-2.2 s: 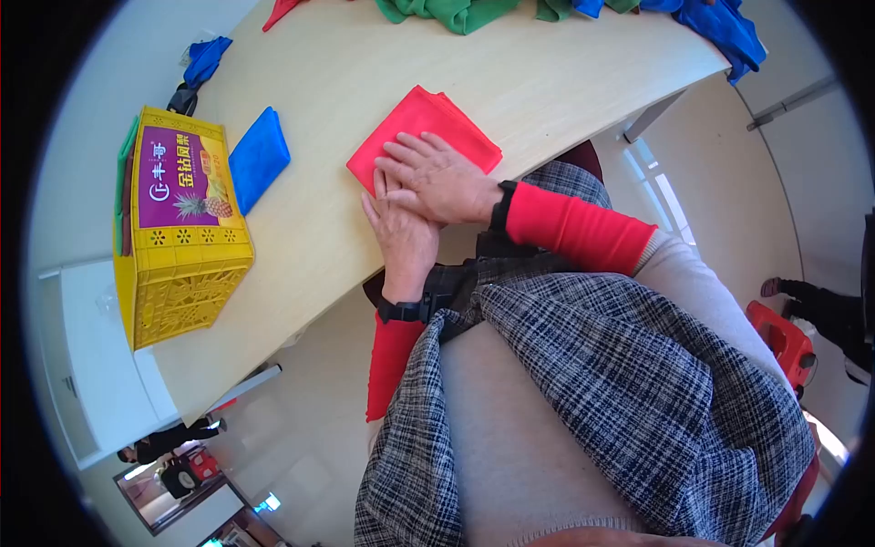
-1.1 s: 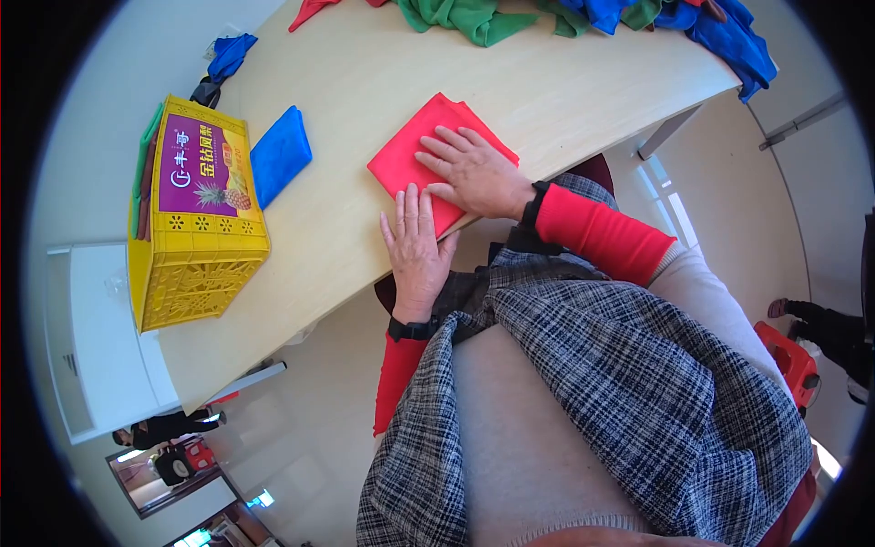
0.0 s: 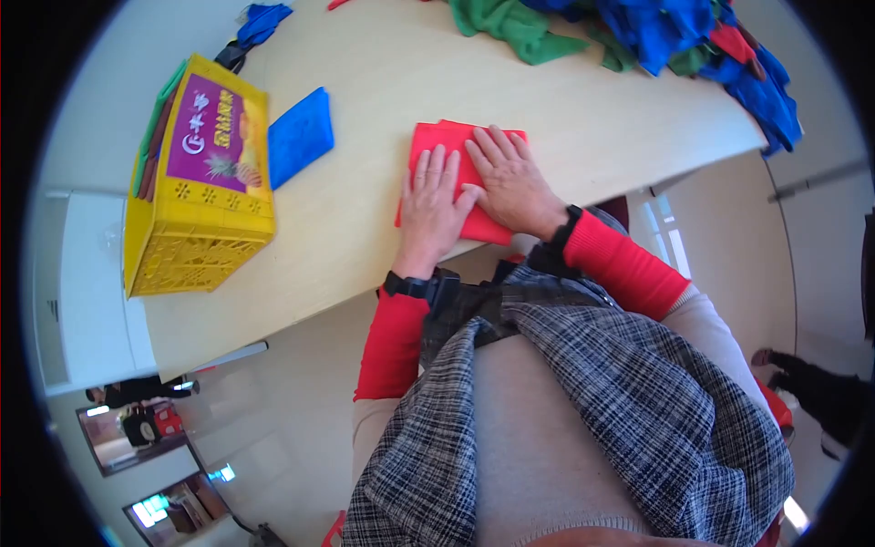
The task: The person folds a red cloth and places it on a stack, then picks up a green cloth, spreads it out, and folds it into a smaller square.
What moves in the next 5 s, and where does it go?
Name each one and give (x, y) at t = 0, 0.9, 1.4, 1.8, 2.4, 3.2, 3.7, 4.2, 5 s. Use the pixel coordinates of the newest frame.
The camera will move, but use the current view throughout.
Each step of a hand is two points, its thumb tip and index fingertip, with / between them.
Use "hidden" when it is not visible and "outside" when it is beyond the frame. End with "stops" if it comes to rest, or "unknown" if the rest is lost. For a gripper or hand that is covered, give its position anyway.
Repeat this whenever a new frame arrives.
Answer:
folded red cloth: (462, 178) (445, 191) (459, 184) (464, 179) (459, 182) (464, 180) (463, 180) (437, 217) (263, 116)
left hand: (476, 190)/(454, 154) (470, 188)/(440, 157) (469, 199)/(438, 166) (455, 222)/(431, 190) (444, 191)/(424, 161) (460, 173)/(440, 143) (481, 221)/(467, 184) (429, 282)/(431, 272) (238, 127)/(243, 115)
right hand: (475, 187)/(475, 141) (460, 168)/(454, 131) (471, 161)/(464, 126) (451, 212)/(446, 167) unknown

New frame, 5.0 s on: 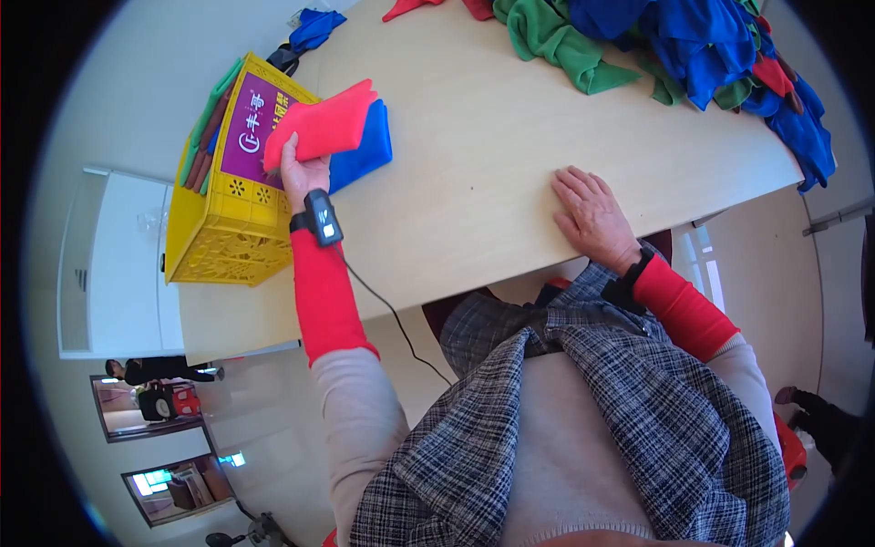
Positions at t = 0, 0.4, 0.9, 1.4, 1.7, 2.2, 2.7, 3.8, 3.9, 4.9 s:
folded red cloth: (324, 124) (349, 135) (353, 141) stops
green cloth: (558, 45) (558, 45) (558, 45) (555, 34) (546, 78) (540, 87) (557, 99) (518, 178) (510, 181) (514, 171)
left hand: (299, 133)/(303, 121) (331, 153)/(336, 148) (365, 195)/(370, 200) (428, 245)/(429, 248) (431, 247)/(431, 248) (528, 177)/(523, 162) (521, 170)/(514, 171) (368, 196)/(357, 218) (342, 192)/(338, 217) (301, 222)/(297, 223)
right hand: (562, 213)/(559, 180) (561, 212)/(559, 179) (595, 109)/(598, 106) (578, 69)/(586, 68) (530, 169)/(535, 165) (576, 154)/(573, 147) (548, 160)/(554, 133) (669, 94)/(663, 80) (667, 94)/(658, 82) (707, 64)/(691, 58)

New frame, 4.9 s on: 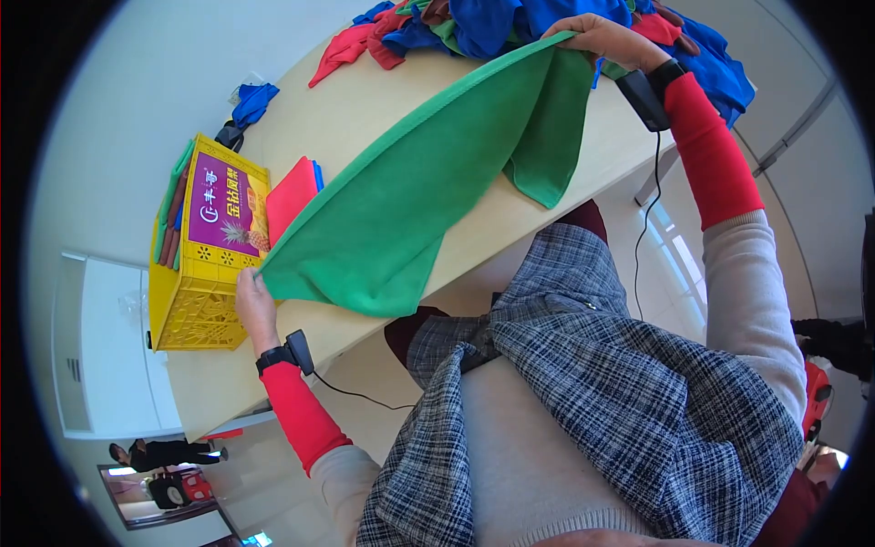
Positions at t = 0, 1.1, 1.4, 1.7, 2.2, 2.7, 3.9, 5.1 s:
green cloth: (417, 191) (418, 136) (450, 205) (446, 208) (425, 227) (427, 238) (420, 184) (406, 191)
left hand: (258, 272)/(255, 274) (241, 289)/(239, 281) (314, 335)/(313, 328) (319, 345)/(317, 336) (355, 247)/(357, 234) (402, 225)/(387, 195) (410, 306)/(404, 300) (218, 275)/(214, 265)
right hand: (556, 42)/(543, 43) (620, 43)/(605, 36) (621, 152)/(609, 150) (625, 159)/(614, 157) (456, 180)/(439, 178) (422, 222)/(391, 218) (406, 79)/(400, 81) (466, 18)/(448, 16)

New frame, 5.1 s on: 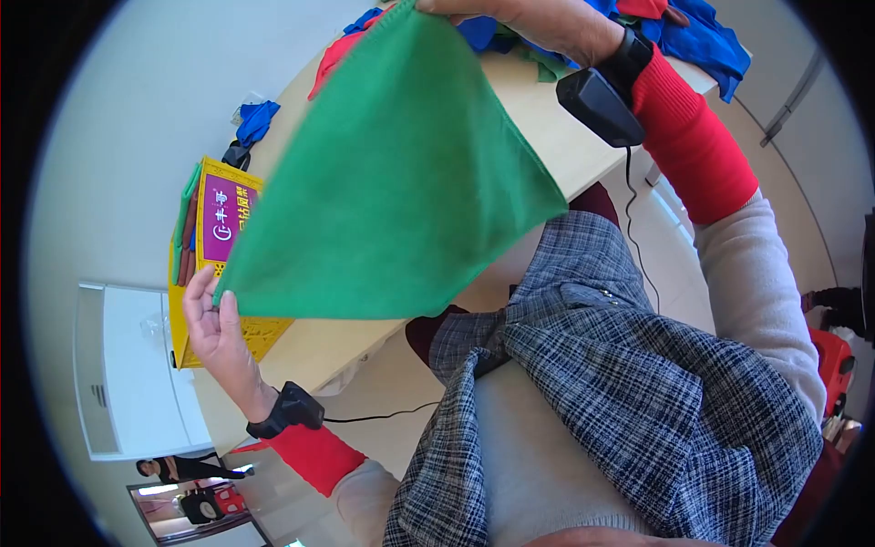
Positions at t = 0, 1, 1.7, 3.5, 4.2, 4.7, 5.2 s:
green cloth: (390, 191) (420, 194) (419, 222) (417, 203) (416, 204) (423, 207) (420, 213)
left hand: (223, 290)/(218, 281) (368, 274)/(364, 261) (411, 309)/(406, 303) (364, 120)/(370, 122) (365, 113)/(369, 112) (364, 178)/(363, 171) (388, 248)/(367, 227)
right hand: (416, 13)/(399, 15) (471, 243)/(459, 238) (473, 197)/(466, 175) (468, 202)/(460, 172) unknown

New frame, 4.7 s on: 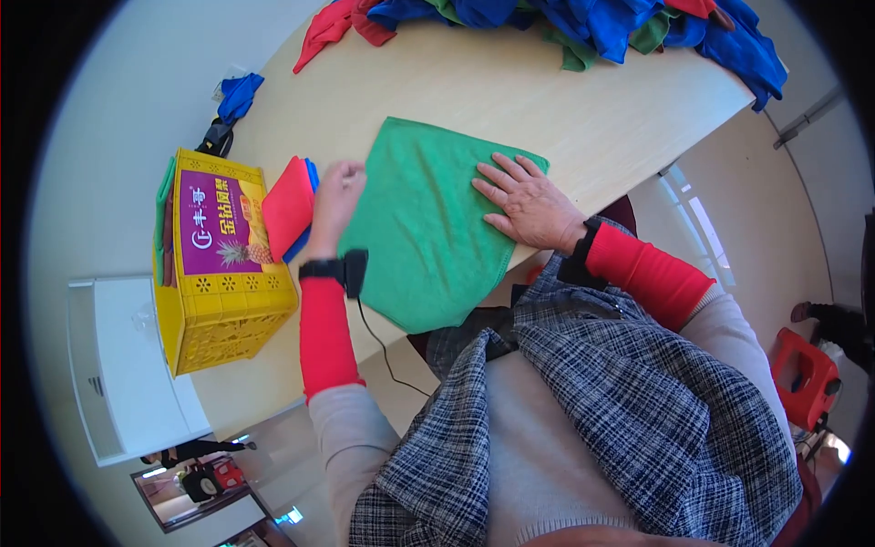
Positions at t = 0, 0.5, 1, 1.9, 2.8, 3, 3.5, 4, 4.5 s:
green cloth: (435, 222) (430, 224) (444, 211) (431, 226) (423, 220) (419, 227) (428, 234) stops
left hand: (363, 178)/(360, 169) (392, 258)/(366, 233) (381, 211)/(365, 182) (399, 325)/(395, 321) (377, 296)/(367, 291) (462, 276)/(445, 260) (502, 267)/(493, 256) (509, 270)/(506, 268) (491, 258)/(484, 257)
right hand: (488, 219)/(478, 182) (495, 221)/(485, 184) (553, 214)/(549, 185) (550, 216)/(545, 184) (513, 215)/(513, 207) (495, 237)/(493, 232) (516, 235)/(509, 236) (478, 204)/(478, 198) (496, 250)/(493, 243)

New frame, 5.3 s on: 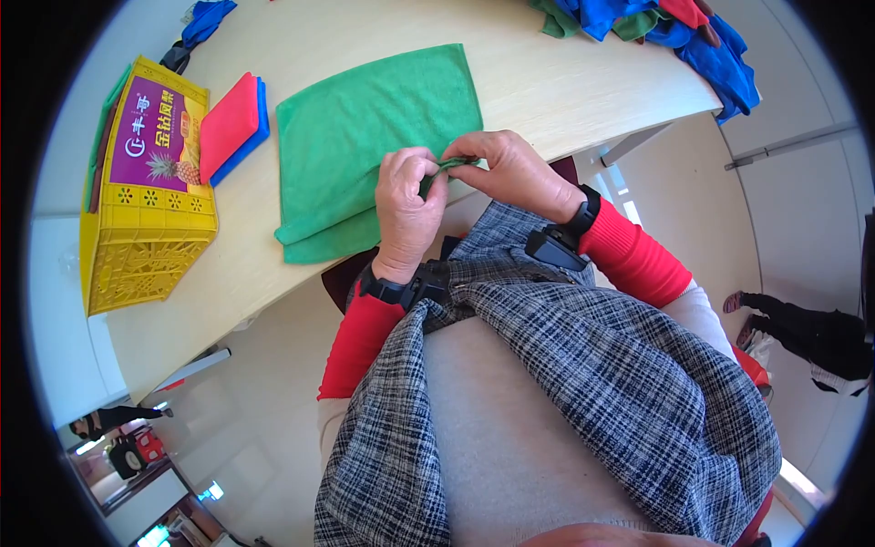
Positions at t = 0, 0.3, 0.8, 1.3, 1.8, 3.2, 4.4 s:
green cloth: (372, 139) (363, 145) (368, 142) (372, 141) (365, 133) (369, 67) (388, 135)
left hand: (443, 175)/(435, 173) (422, 198)/(410, 194) (318, 251)/(308, 248) (310, 256)/(305, 253) (286, 242)/(277, 242) (164, 91)/(161, 99) (315, 257)/(312, 248)
right hand: (455, 173)/(447, 158) (462, 164)/(456, 153) (485, 151)/(480, 143) (494, 138)/(488, 134) (498, 110)/(491, 106) outside (517, 166)/(514, 161)

